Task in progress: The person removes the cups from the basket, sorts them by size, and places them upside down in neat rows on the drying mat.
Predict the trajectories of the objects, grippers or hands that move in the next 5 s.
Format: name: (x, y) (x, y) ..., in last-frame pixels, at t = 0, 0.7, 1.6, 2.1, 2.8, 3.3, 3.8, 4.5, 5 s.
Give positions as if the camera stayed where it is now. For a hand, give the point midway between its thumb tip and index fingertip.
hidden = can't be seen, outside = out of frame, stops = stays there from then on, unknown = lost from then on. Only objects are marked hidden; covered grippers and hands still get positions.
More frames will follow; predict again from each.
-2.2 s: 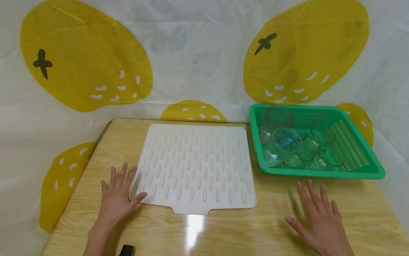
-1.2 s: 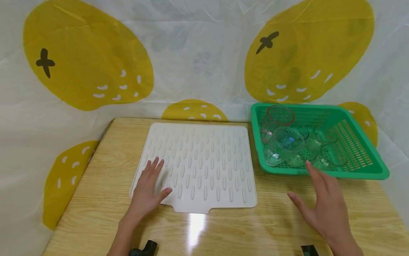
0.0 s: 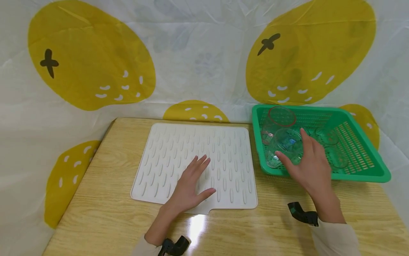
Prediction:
tall clear cup: (283, 148) (283, 148) (292, 138) (277, 143) (262, 150) (244, 156) (233, 163) (225, 166) (222, 172)
left hand: (216, 175) (235, 170) (258, 161) (258, 156) (247, 161) (229, 166) (215, 169) (206, 168) (210, 168)
right hand: (296, 142) (296, 138) (311, 132) (298, 137) (286, 143) (269, 151) (253, 162) (240, 169) (235, 175)

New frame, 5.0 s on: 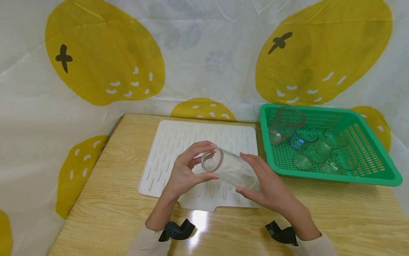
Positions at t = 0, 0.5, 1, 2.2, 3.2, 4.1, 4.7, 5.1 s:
tall clear cup: (230, 169) (233, 174) (222, 167) (190, 139) (173, 121) (173, 119) (182, 121) (180, 122)
left hand: (219, 164) (233, 168) (223, 161) (191, 134) (172, 114) (172, 111) (183, 113) (179, 114)
right hand: (243, 173) (237, 176) (228, 172) (198, 146) (179, 126) (180, 123) (189, 125) (188, 125)

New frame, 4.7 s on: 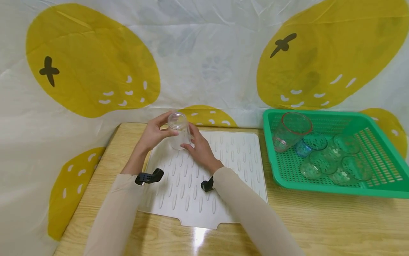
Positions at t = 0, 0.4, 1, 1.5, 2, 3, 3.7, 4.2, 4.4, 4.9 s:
tall pink cup: (291, 132) (291, 132) (291, 132) (291, 132) (291, 132) (291, 132) (291, 131) (296, 130) (300, 127) (300, 124)
left hand: (181, 122) (177, 123) (176, 123) (168, 127) (174, 146) (232, 165) (258, 157) (272, 147) (275, 140) (274, 137)
right hand: (188, 134) (186, 135) (186, 135) (194, 131) (210, 129) (300, 123) (296, 133) (308, 129) (315, 126) (318, 124)

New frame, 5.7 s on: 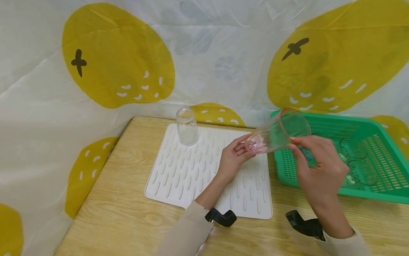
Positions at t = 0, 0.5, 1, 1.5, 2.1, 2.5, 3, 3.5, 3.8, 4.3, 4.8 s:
tall pink cup: (279, 133) (255, 145) (231, 159) (221, 170) (220, 172) (225, 179) (226, 185) (226, 183) (226, 182) (228, 171) (230, 150)
left hand: (257, 145) (233, 150) (209, 162) (199, 166) (199, 167) (204, 171) (211, 177) (210, 173) (215, 180) (222, 176) (225, 153)
right hand: (297, 141) (282, 155) (259, 175) (247, 189) (250, 186) (244, 183) (233, 190) (235, 188) (240, 190) (239, 177) (240, 156)

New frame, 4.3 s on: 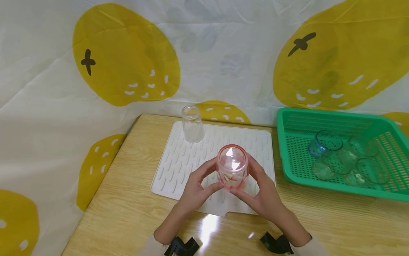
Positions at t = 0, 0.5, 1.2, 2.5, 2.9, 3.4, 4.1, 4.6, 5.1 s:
tall pink cup: (233, 168) (235, 147) (234, 125) (227, 126) stops
left hand: (227, 172) (230, 150) (230, 129) (224, 129) (223, 129) (222, 130) (221, 129) (222, 129) (225, 138)
right hand: (244, 174) (245, 153) (243, 129) (235, 129) (234, 130) (233, 130) (232, 130) (234, 130) (245, 133)

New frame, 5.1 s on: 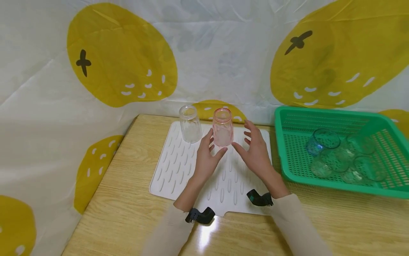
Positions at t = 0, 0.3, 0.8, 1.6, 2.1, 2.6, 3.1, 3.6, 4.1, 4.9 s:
small green glass: (330, 164) (330, 164) (328, 164) (325, 165) (325, 152) (310, 144) (287, 143) (275, 142) (266, 154) (238, 156)
left hand: (223, 138) (240, 147) (271, 151) (282, 152) (303, 152) (300, 147) (281, 139) (268, 138) (261, 147) (234, 150)
right hand: (243, 133) (262, 144) (312, 151) (328, 162) (340, 152) (328, 148) (307, 154) (304, 150) (274, 156) (248, 162)

